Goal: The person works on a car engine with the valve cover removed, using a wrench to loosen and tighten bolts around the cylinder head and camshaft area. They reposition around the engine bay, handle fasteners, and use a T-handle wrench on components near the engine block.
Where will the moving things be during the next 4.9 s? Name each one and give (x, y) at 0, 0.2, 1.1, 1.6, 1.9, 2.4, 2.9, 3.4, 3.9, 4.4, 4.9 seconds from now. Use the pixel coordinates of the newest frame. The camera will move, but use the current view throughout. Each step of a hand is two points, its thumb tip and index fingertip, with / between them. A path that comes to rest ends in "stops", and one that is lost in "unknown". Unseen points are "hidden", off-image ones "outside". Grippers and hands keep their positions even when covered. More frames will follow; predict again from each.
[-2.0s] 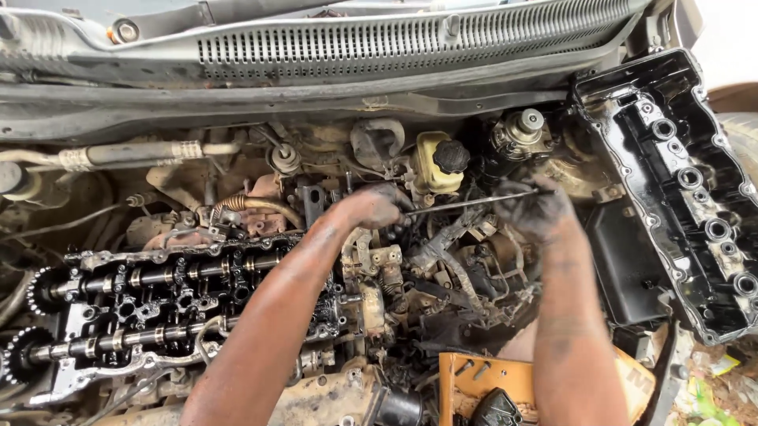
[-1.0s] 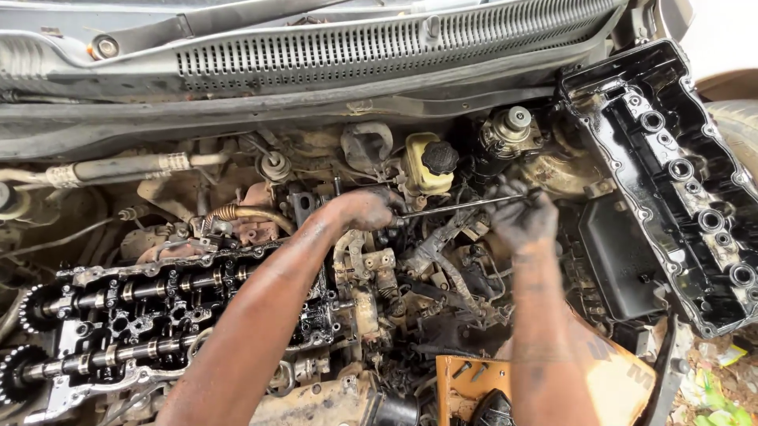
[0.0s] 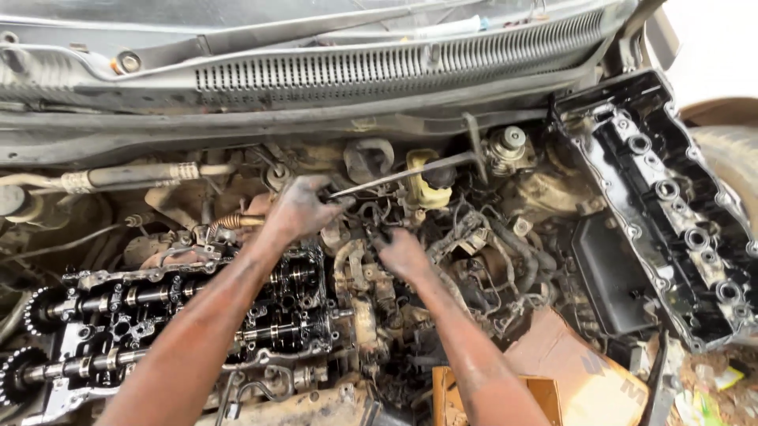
metal T-handle socket wrench: (405, 174) (394, 152) (393, 152) (397, 150) (401, 147) (400, 151) (402, 147) stops
left hand: (348, 207)/(337, 182) (349, 200)/(325, 193) (353, 200)/(339, 190) (356, 196)/(342, 189) (355, 197)/(343, 188) (353, 194)/(341, 185) (352, 194)/(343, 184) (358, 190)/(343, 181) (357, 190)/(344, 182) (354, 196)/(344, 194) (355, 197)/(345, 191)
right hand: (379, 234)/(388, 233) (381, 239)/(387, 231) (384, 234)/(388, 225) (401, 239)/(394, 223) (397, 243)/(391, 226) (392, 239)/(388, 215) (392, 231)/(393, 219) (390, 228)/(388, 222) (393, 232)/(396, 225) (394, 233)/(391, 216) (389, 235)/(396, 225)

